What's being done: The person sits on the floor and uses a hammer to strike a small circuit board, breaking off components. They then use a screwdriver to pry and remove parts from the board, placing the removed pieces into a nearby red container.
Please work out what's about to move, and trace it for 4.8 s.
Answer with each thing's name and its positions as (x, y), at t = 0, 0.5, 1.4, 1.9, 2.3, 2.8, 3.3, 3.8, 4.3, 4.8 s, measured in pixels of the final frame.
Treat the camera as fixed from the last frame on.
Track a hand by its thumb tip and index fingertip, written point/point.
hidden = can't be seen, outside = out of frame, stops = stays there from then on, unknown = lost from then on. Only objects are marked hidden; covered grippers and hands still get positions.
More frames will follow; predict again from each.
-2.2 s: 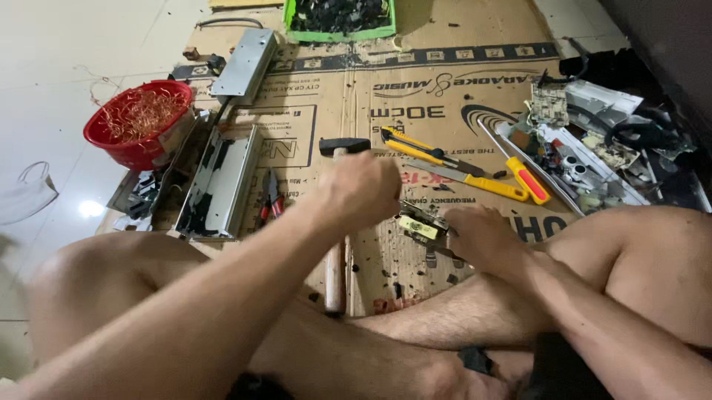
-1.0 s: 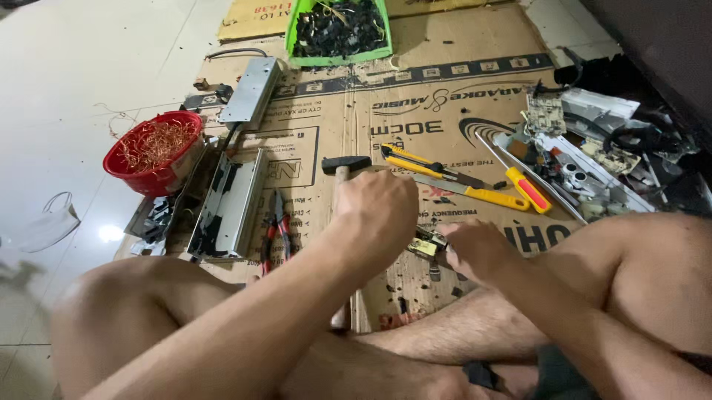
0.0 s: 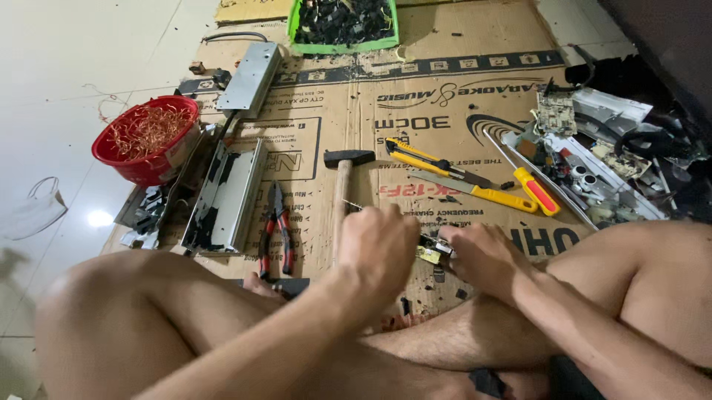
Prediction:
wooden-handled hammer: (340, 217) (340, 217) (340, 217) (340, 217) (340, 217) (340, 217) (340, 217) (340, 217) (338, 219) (355, 164)
small yellowish circuit board: (431, 246) (438, 245) (366, 210) (415, 241) (424, 240) (414, 235) (357, 207) (362, 211) (378, 250) (378, 250)
left hand: (394, 248)/(398, 248) (399, 220)/(401, 231) (430, 219)/(420, 221) (385, 227)/(386, 222) (391, 221)/(390, 230) (397, 249)/(401, 250) (429, 208)/(426, 215) (451, 199)/(441, 201) (358, 227)/(349, 228) (367, 211)/(371, 237)
right hand: (452, 261)/(450, 256) (458, 252)/(462, 258) (456, 252)/(461, 256) (453, 256)/(451, 250) (457, 250)/(450, 245) (462, 249)/(452, 235) (454, 251)/(457, 251) (436, 246)/(441, 245) (432, 228)/(438, 237) (431, 224)/(441, 227)

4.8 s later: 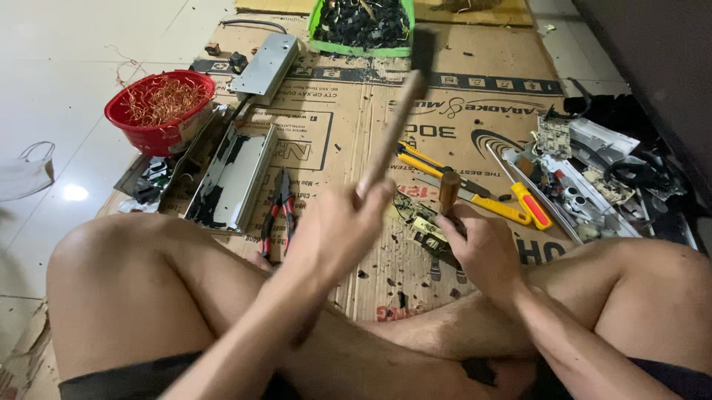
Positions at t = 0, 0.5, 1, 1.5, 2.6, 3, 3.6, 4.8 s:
wooden-handled hammer: (384, 150) (415, 187) (416, 222) (395, 153) (410, 173) (404, 148) (315, 155) (294, 187)
small yellowish circuit board: (425, 224) (425, 224) (425, 224) (425, 224) (425, 224) (425, 224) (399, 242) (420, 230)
wooden-handled screwdriver: (448, 198) (448, 198) (448, 220) (444, 207) (438, 210) (434, 206) (414, 238) hidden
left hand: (390, 196)/(387, 223) (412, 269)/(381, 296) (409, 286)/(375, 312) (395, 248)/(374, 282) (379, 261)/(357, 284) (377, 263)/(353, 292) (315, 186)/(303, 182) (386, 240)/(381, 248)
right hand: (438, 221)/(446, 225) (438, 222)/(448, 243) (438, 224)/(442, 229) (440, 233)/(434, 229) (428, 236)/(433, 238) (432, 239)/(428, 229) (421, 259)/(433, 260) (412, 241)/(427, 238)

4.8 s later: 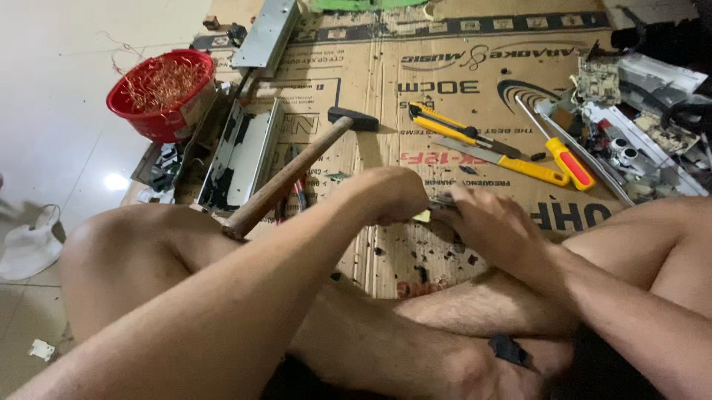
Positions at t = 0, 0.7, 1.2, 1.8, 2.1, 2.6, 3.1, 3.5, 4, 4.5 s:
small yellowish circuit board: (433, 208) (434, 210) (437, 189) (448, 161) (473, 166) (396, 185) (395, 182) (403, 180) (417, 184) (406, 193)
wooden-handled screwdriver: hidden hidden hidden hidden hidden (394, 194) (407, 222) (400, 213) (410, 217) (420, 221)
left hand: (404, 214)/(399, 224) (408, 205)/(398, 213) (418, 193)/(403, 179) (421, 170)/(406, 161) (440, 158)/(425, 181) (391, 196)/(396, 216) (407, 215)/(395, 237) (399, 216)/(396, 251) (412, 219)/(411, 250) (426, 231)/(414, 250)
right hand: (433, 215)/(450, 210) (442, 201)/(442, 211) (451, 185)/(452, 194) (461, 186)/(488, 165) (440, 173)/(470, 171) (396, 187)/(421, 173) (408, 200)/(433, 167) (414, 199)/(429, 172) (418, 201)/(431, 177) (424, 197)/(438, 169)

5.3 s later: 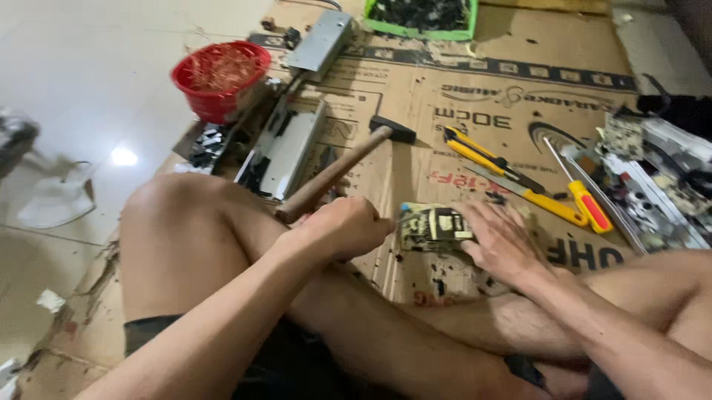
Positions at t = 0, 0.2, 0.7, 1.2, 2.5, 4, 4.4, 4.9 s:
small yellowish circuit board: (447, 227) (455, 230) (460, 227) (466, 233) (462, 238) stops
wooden-handled screwdriver: (395, 222) (399, 226) (408, 236) (417, 245) hidden hidden (416, 248) hidden
left hand: (388, 218)/(370, 243) (404, 237)/(399, 249) (407, 245)/(410, 245) (416, 244)/(422, 249) (416, 244)/(417, 251) (411, 251)/(417, 255) (410, 254)/(418, 253) (408, 256)/(423, 257)
right hand: (465, 246)/(454, 207) (458, 250)/(450, 210) (452, 244)/(451, 204) (452, 251)/(456, 212) (453, 254)/(446, 217) (446, 248)/(447, 212) stops

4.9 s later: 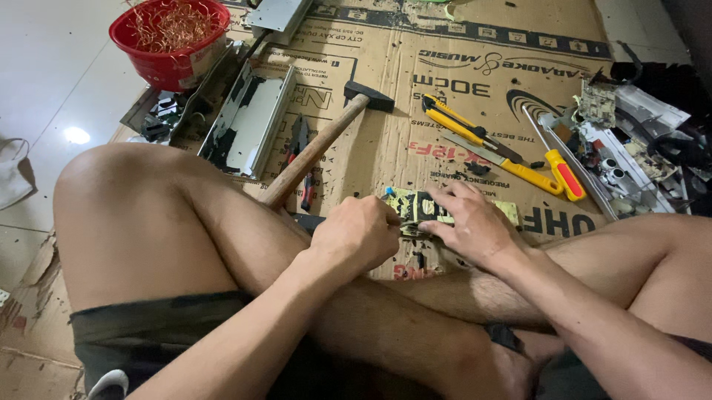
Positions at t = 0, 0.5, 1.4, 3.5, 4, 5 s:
left hand: (385, 232)/(401, 232) (378, 230)/(390, 241) (387, 230)/(395, 235) (396, 221)/(393, 224) (380, 226)/(391, 227) (376, 226)/(369, 239)
right hand: (425, 225)/(426, 188) (422, 220)/(427, 188) (423, 221)/(429, 188) (432, 244)/(426, 189) (424, 236)/(429, 188) (426, 238)/(435, 190)

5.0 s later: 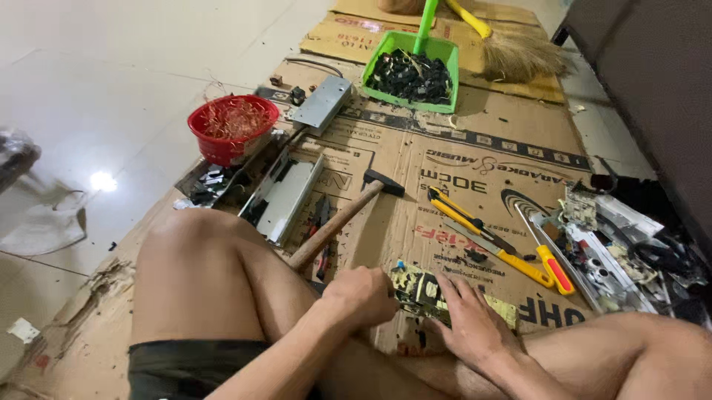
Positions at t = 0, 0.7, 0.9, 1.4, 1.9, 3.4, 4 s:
small yellowish circuit board: (437, 296) (503, 310) (502, 308) (430, 287) (396, 284) (440, 295) (450, 296)
left hand: (382, 299)/(375, 310) (427, 307)/(420, 306) (438, 298)/(427, 294) (423, 317)/(420, 331) (453, 288)/(441, 288) (402, 329)/(406, 332) (407, 307)/(410, 301)
right hand: (426, 315)/(436, 269) (431, 301)/(428, 280) (430, 298)/(435, 287) (425, 301)/(433, 284) (442, 282)/(436, 267) (421, 299)/(427, 261) (422, 289)/(436, 269)

